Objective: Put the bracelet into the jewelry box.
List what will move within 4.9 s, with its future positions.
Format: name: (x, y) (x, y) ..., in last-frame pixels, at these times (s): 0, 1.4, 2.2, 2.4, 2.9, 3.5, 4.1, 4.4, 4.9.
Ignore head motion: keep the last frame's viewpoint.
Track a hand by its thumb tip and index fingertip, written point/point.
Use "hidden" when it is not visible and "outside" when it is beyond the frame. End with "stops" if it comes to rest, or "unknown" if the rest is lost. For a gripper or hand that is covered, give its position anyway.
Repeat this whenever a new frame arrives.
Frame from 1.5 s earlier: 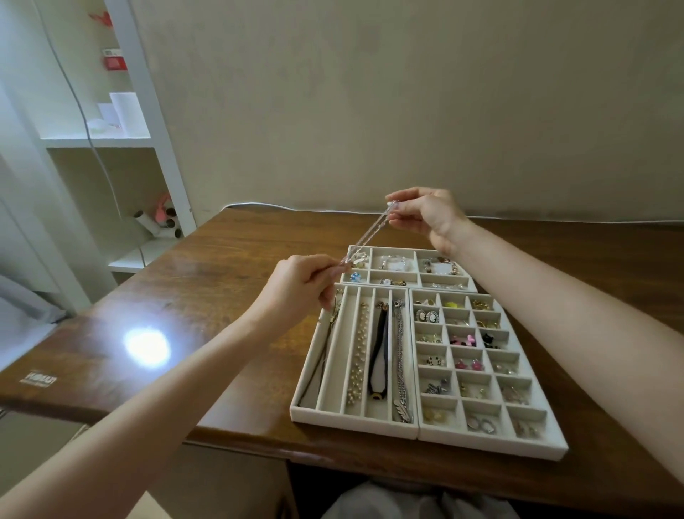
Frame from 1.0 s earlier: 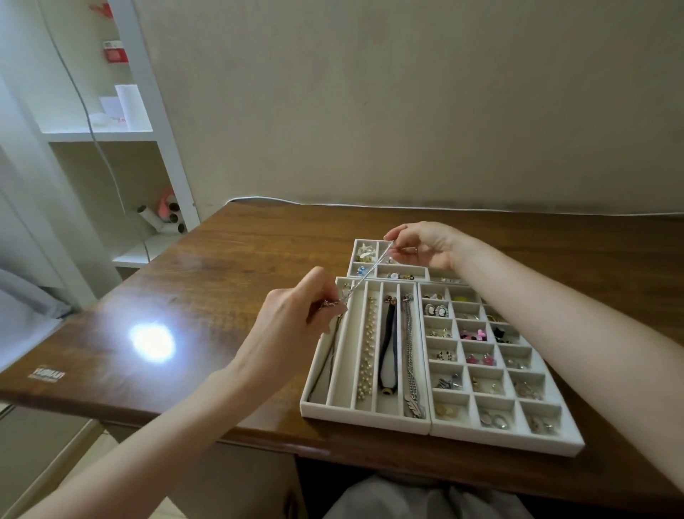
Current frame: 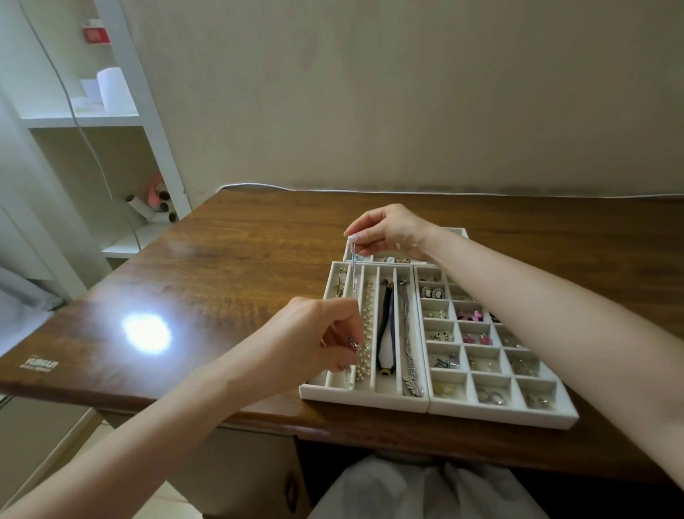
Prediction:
silver chain with pink star pendant: (353, 287) (349, 308) (342, 308) (347, 316) (353, 306) (350, 311) (347, 336) stops
brown cord with gold flower pendant: (339, 289) (339, 289) (339, 289) (339, 289) (339, 289) (339, 289) (339, 289) (331, 322) (332, 293)
left hand: (354, 355)/(357, 344) (347, 307)/(343, 293) (347, 296)/(336, 283) (349, 320)/(347, 311) (348, 365)/(349, 353) (351, 361)/(354, 359) (327, 306)/(318, 302) (318, 291)/(313, 291) (352, 284)/(343, 274)
right hand: (352, 244)/(348, 238) (344, 259)/(340, 253) (352, 270)/(349, 266) (353, 269)/(349, 265) (356, 267)/(351, 262) (353, 276)/(346, 261) (350, 256)/(341, 261) (342, 269)/(340, 273) (330, 229)/(322, 231)

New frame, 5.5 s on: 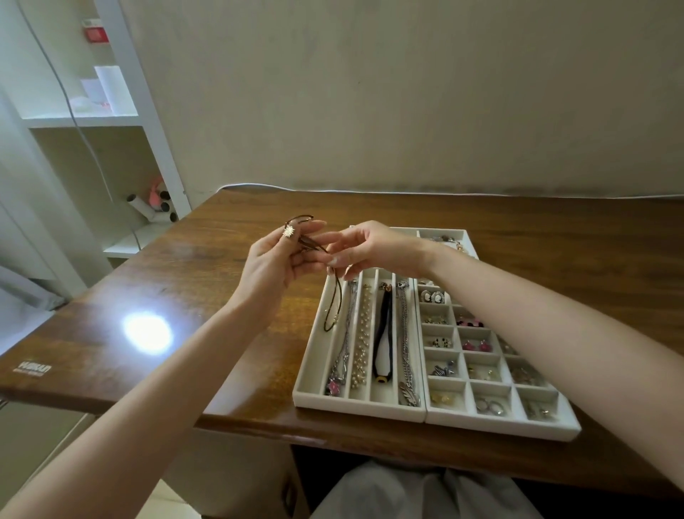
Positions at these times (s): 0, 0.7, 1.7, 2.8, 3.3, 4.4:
brown cord with gold flower pendant: (324, 259) (337, 259) (332, 264) (350, 194) (332, 222) (346, 235)
left hand: (297, 224)/(324, 226) (295, 250)/(319, 244) (329, 239)/(333, 247) (328, 258)/(334, 270) (347, 221)/(340, 204) (314, 261)/(323, 282)
right hand: (330, 266)/(316, 255) (348, 222)/(348, 225) (331, 245)/(334, 248) (370, 126)/(365, 131) (337, 158)/(335, 162) (390, 208)/(386, 206)

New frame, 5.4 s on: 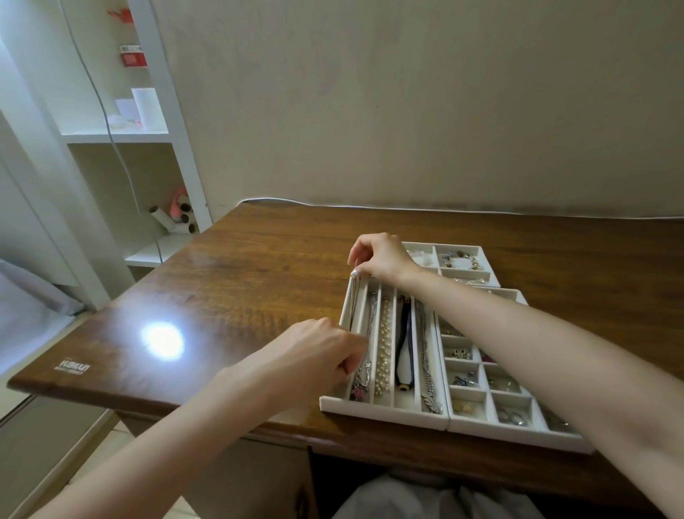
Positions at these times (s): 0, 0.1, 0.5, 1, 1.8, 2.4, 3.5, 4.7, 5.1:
brown cord with gold flower pendant: (351, 316) (351, 317) (352, 328) (349, 340) (349, 350) stops
left hand: (348, 359)/(352, 364) (345, 363)/(354, 369) (345, 376)/(353, 379) (345, 370)/(350, 370) (361, 332)/(355, 329) (375, 268)/(353, 279) (349, 260)/(349, 262) (450, 283)/(451, 288) (453, 284)/(451, 281)
right hand: (354, 276)/(352, 264) (353, 279)/(350, 264) (364, 277)/(347, 263) (367, 272)/(348, 263) (364, 262)/(358, 265) (410, 253)/(400, 254) (435, 253)/(422, 255) (465, 280)/(463, 281) (468, 289)/(468, 288)

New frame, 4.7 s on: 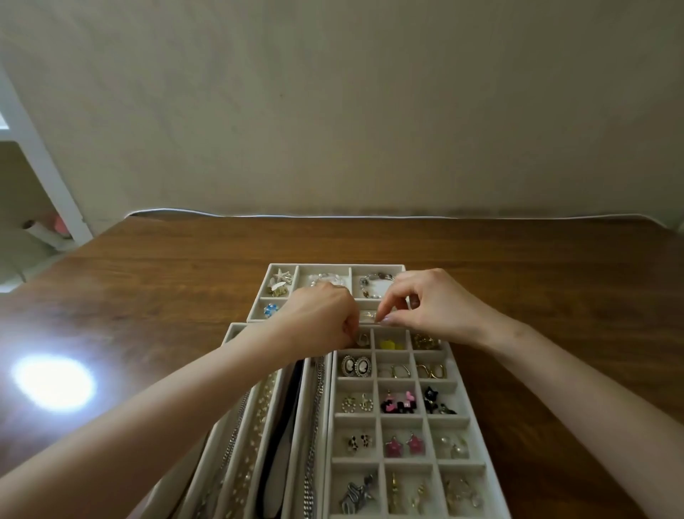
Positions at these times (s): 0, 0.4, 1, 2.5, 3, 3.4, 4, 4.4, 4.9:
yellow earring: (390, 345) (390, 345) hidden (391, 310) (392, 308) (393, 313) (395, 322) (393, 342) (389, 342)
left hand: (360, 323)/(363, 327) (363, 325)/(362, 320) (394, 337)/(386, 331) (380, 306)/(374, 303) (390, 307)/(384, 306) (393, 308)/(390, 315) (388, 315)/(388, 319) (361, 295)/(363, 297) (350, 305)/(343, 308)
right hand: (376, 320)/(373, 322) (380, 331)/(380, 330) (384, 335)/(381, 330) (393, 316)/(383, 299) (390, 311)/(383, 290) (392, 310)/(392, 305) (394, 315)/(394, 315) (391, 326)/(393, 332) (382, 329)/(396, 333)

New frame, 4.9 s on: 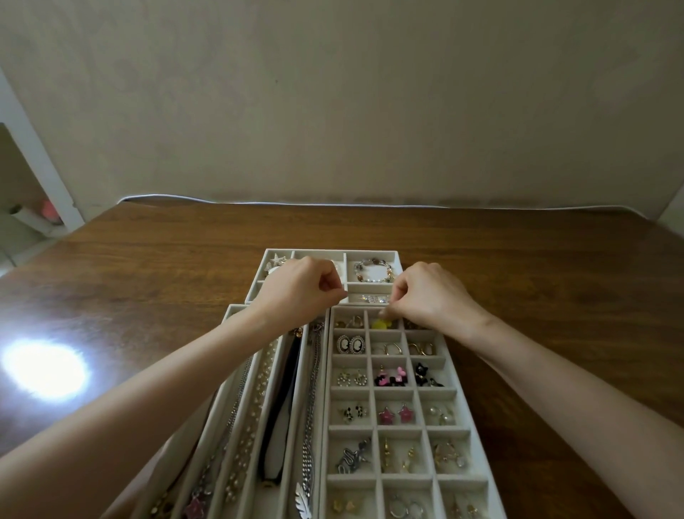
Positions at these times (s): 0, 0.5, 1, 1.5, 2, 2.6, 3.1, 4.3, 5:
black earring: (433, 382) (433, 382) (433, 382) (433, 382) (428, 378) (446, 344) (448, 329) (432, 380) (439, 379)
left hand: (345, 287)/(338, 291) (353, 291)/(345, 295) (359, 309)/(364, 310) (384, 345)/(382, 339) (409, 341)/(406, 338) (457, 346)/(449, 351) (447, 328)/(448, 339) (452, 382)/(435, 364) (447, 362)/(439, 347)
right hand: (375, 311)/(388, 315) (388, 301)/(395, 300) (406, 312)/(396, 313) (426, 354)/(419, 356) (417, 373)/(417, 370) (441, 324)/(437, 333) (453, 323)/(447, 321) (453, 308)/(450, 307) (454, 309)/(451, 308)

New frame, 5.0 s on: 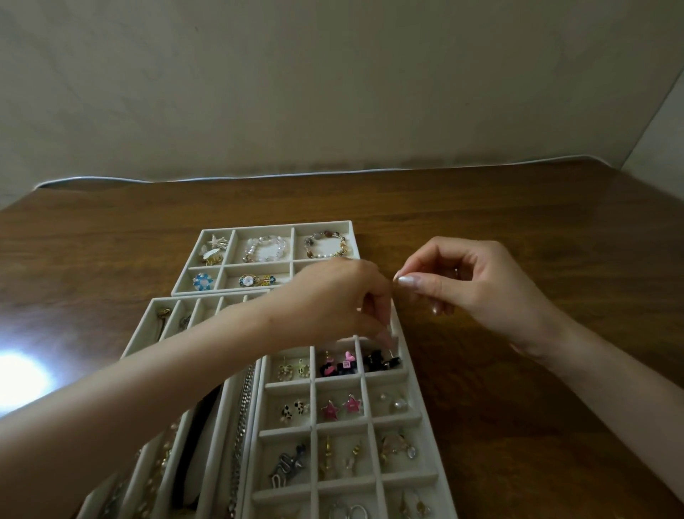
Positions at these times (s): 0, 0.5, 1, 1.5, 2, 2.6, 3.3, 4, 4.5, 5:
left hand: (398, 341)/(390, 324) (387, 333)/(375, 325) (349, 293)/(336, 292) (315, 317)/(310, 314) (300, 351)/(294, 343) (334, 355)/(339, 352) (301, 400)/(291, 389) (304, 424)/(299, 414) (291, 492)/(303, 479) (279, 468)/(288, 447)
right hand: (402, 282)/(398, 281) (373, 351)/(372, 343) (365, 325)/(359, 326) (321, 345)/(312, 340) (332, 319)/(326, 320) (359, 339)/(348, 348) (332, 373)/(317, 382) (340, 404)/(327, 410) (340, 397)/(327, 404) (317, 410)/(305, 414)

